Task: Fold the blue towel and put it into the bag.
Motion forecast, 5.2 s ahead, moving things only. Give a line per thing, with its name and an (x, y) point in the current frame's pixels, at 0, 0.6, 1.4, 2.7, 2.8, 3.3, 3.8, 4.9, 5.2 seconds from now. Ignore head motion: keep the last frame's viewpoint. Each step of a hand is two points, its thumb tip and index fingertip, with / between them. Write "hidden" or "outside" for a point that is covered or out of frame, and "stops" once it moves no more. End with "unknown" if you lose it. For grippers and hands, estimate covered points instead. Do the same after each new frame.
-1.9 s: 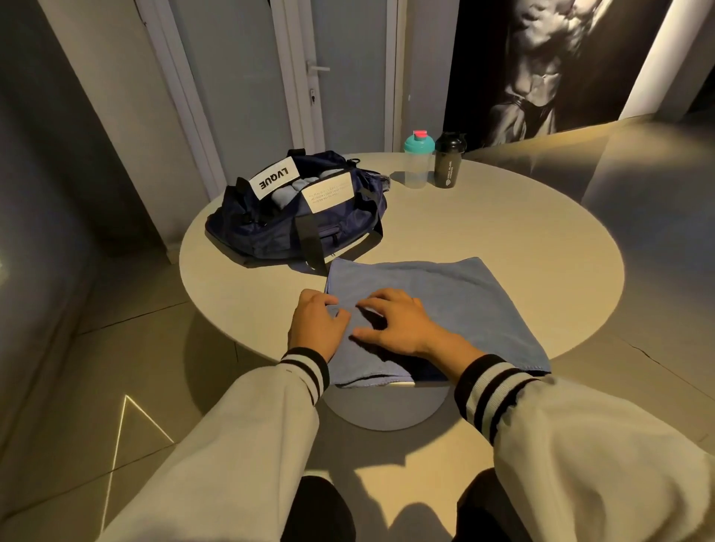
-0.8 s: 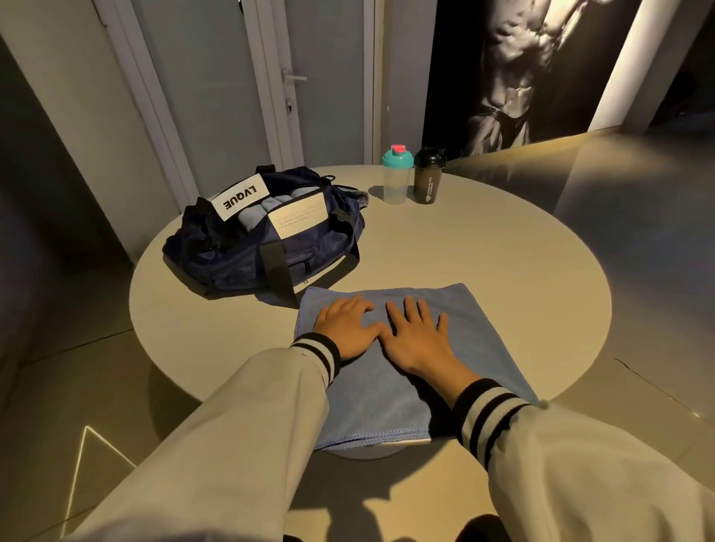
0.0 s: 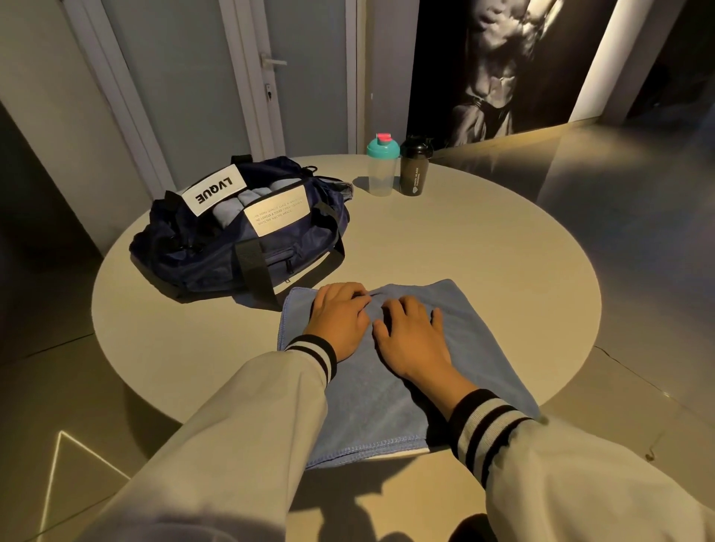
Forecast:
blue towel: (391, 369) (389, 369) (399, 368) (367, 380) (357, 383) (360, 365) (367, 372) (350, 363) (352, 363)
left hand: (364, 306)/(370, 294) (367, 309)/(374, 292) (430, 411)/(428, 374) (314, 342)/(335, 344) (298, 359)/(298, 353) (341, 394)/(346, 364) (341, 400)/(351, 379) (329, 346)/(325, 325) (320, 342)/(312, 319)
right hand: (379, 316)/(385, 307) (378, 316)/(389, 295) (437, 392)/(426, 377) (342, 385)/(317, 368) (310, 418)/(296, 395) (369, 416)/(365, 389) (363, 413)/(353, 401) (322, 297)/(312, 284) (343, 320)/(348, 305)

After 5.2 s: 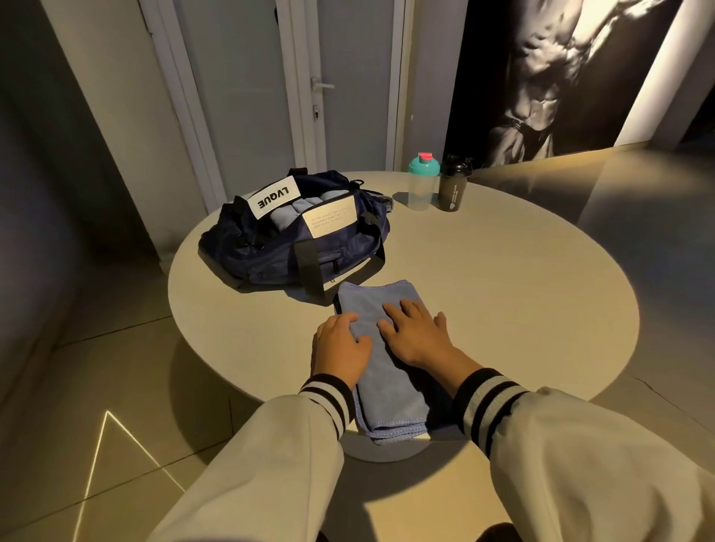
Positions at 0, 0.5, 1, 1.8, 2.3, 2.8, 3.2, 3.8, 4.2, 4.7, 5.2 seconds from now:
blue towel: (389, 358) (390, 357) (422, 350) (433, 353) (429, 357) (429, 361) (429, 368) (434, 379) (432, 371) (421, 340) (415, 339)
left hand: (361, 335)/(354, 315) (367, 334)/(356, 311) (391, 334)/(386, 310) (439, 396)/(438, 399) (428, 384)/(421, 355) (431, 402)/(434, 371) (455, 437)/(439, 380) (425, 420)/(422, 402) (412, 384)/(398, 346) (404, 326)/(383, 296) (385, 325)/(398, 325)
right hand: (383, 318)/(387, 305) (393, 327)/(397, 310) (446, 318)/(457, 303) (479, 359)/(475, 379) (447, 382)/(452, 348) (457, 399)/(474, 361) (468, 404)/(469, 376) (478, 427)/(465, 408) (472, 351)/(468, 348) (459, 342)/(456, 324) (462, 345)/(448, 329)

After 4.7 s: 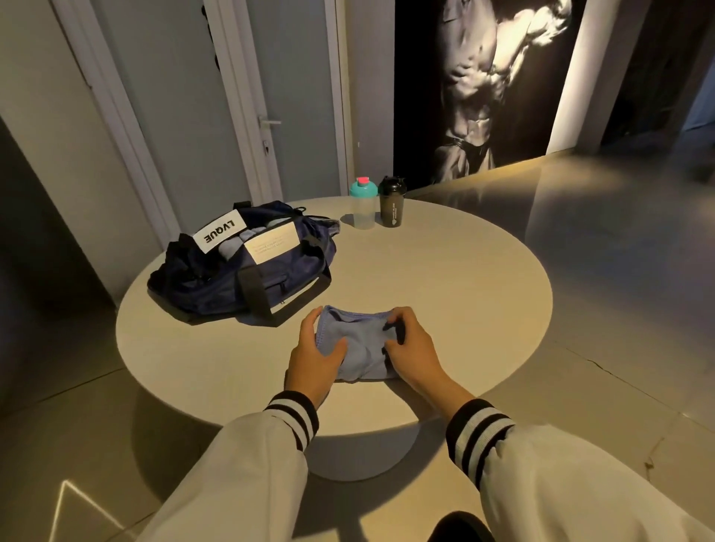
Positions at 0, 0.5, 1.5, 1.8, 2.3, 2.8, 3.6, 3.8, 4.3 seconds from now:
blue towel: (360, 344) (355, 344) (358, 348) (361, 346) (360, 347) (362, 348) (347, 347) (349, 343) (338, 298)
left hand: (342, 334)/(322, 309) (327, 335)/(338, 334) (335, 347)/(335, 326) (347, 347)/(347, 331) (360, 358)/(363, 351) (371, 379)/(367, 351) (359, 360)/(359, 339) (364, 360)/(369, 340) (347, 303)/(334, 286)
right hand: (394, 342)/(388, 326) (398, 344)/(385, 332) (394, 352)/(383, 345) (378, 354)/(368, 341) (383, 358)/(384, 355) (378, 366)/(376, 353) (373, 343)/(369, 334) (377, 346)/(374, 337) (356, 305)/(354, 300)

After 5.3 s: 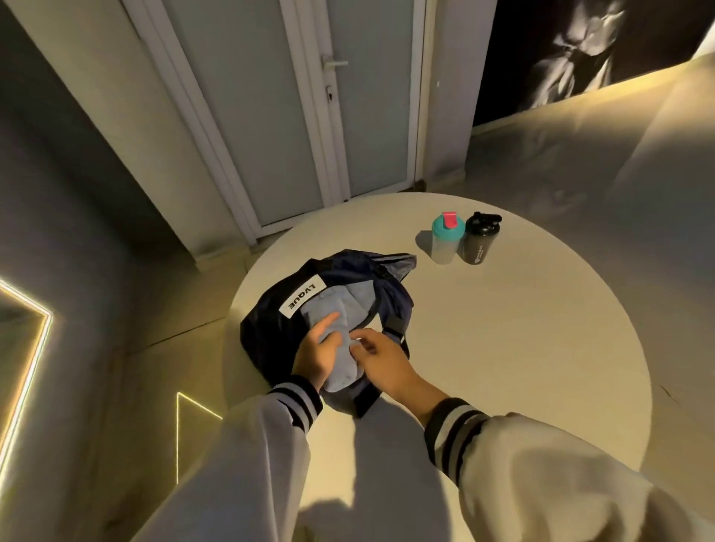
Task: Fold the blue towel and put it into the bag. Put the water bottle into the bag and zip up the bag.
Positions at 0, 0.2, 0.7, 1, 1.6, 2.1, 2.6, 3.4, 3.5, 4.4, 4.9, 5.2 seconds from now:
blue towel: (335, 341) (297, 320) (288, 302) (277, 305) (277, 311) (281, 307) (262, 308) stops
navy duffel bag: (327, 326) (324, 321) (316, 313) (316, 313) (321, 318) (322, 311) (317, 317) (316, 331) (315, 333) (303, 331) (304, 300) (304, 300)
left hand: (333, 336)/(335, 317) (306, 321)/(307, 311) (304, 324)/(312, 303) (294, 323)/(282, 302) (271, 333)/(276, 306) (255, 327)/(271, 301) (300, 336)/(308, 329) (284, 347)/(295, 348) (278, 348)/(287, 347) (380, 304)/(387, 291) (438, 239)/(434, 227) (439, 234)/(437, 222)
right hand: (353, 347)/(344, 339) (346, 331)/(342, 320) (302, 322)/(307, 299) (304, 332)/(300, 307) (290, 336)/(297, 313) (278, 328)/(275, 312) (319, 330)/(322, 330) (317, 342)/(309, 343) (338, 338)/(329, 336) (406, 315)/(402, 307) (448, 237)/(454, 221) (445, 233)/(454, 217)

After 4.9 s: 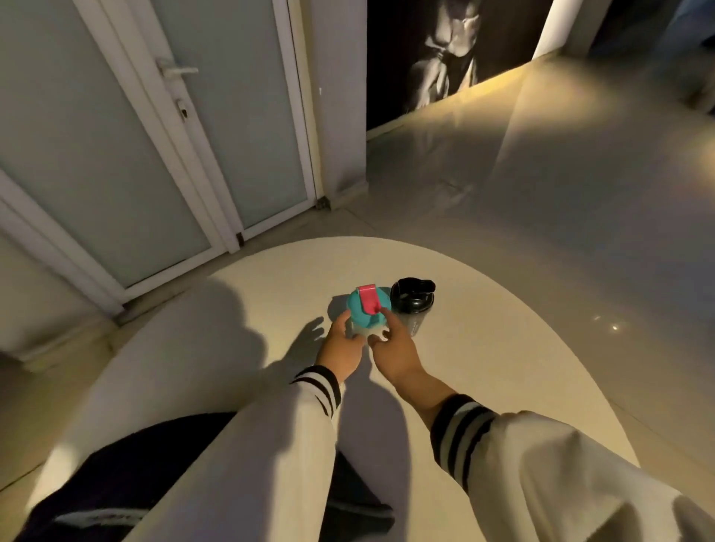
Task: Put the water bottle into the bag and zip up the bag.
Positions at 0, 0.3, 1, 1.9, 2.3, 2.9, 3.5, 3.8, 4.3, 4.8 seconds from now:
navy duffel bag: (168, 475) (168, 475) (168, 475) outside outside outside outside outside outside outside
clear shaker bottle with teal lid: (369, 312) (364, 304) (349, 370) outside outside (349, 532) (275, 537) (275, 520) (282, 508) (282, 515)
left hand: (360, 337)/(350, 313) (359, 318)/(353, 297) (337, 389)/(333, 381) outside outside outside/(235, 535) outside outside outside outside
right hand: (373, 337)/(376, 307) (367, 321)/(373, 292) (346, 394)/(355, 373) outside outside outside outside outside/(264, 520) outside/(288, 462) (291, 527)/(305, 510)

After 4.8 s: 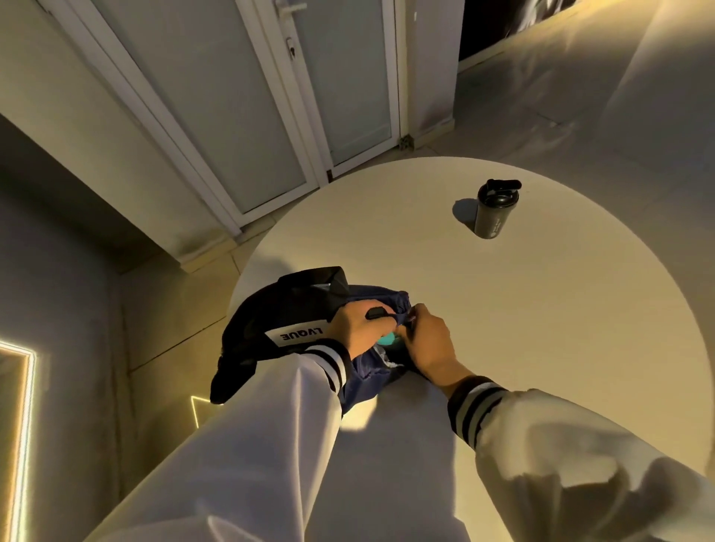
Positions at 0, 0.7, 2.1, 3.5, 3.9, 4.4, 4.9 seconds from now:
navy duffel bag: (313, 335) (323, 332) (321, 343) (298, 306) stops
black shaker bottle: (495, 208) (495, 208) (495, 208) (497, 203) (487, 203) (490, 233) (481, 288)
left hand: (391, 323)/(392, 331) (392, 324)/(390, 328) (376, 347)/(380, 331) (494, 208)/(494, 196) (483, 207)/(482, 186) (482, 224)/(482, 210) (463, 284)/(470, 267)
right hand: (400, 327)/(409, 322) (387, 344)/(399, 308) (403, 340)/(417, 323) (508, 211)/(517, 190) (498, 205)/(505, 185) (497, 241)/(507, 219) (472, 307)/(501, 280)

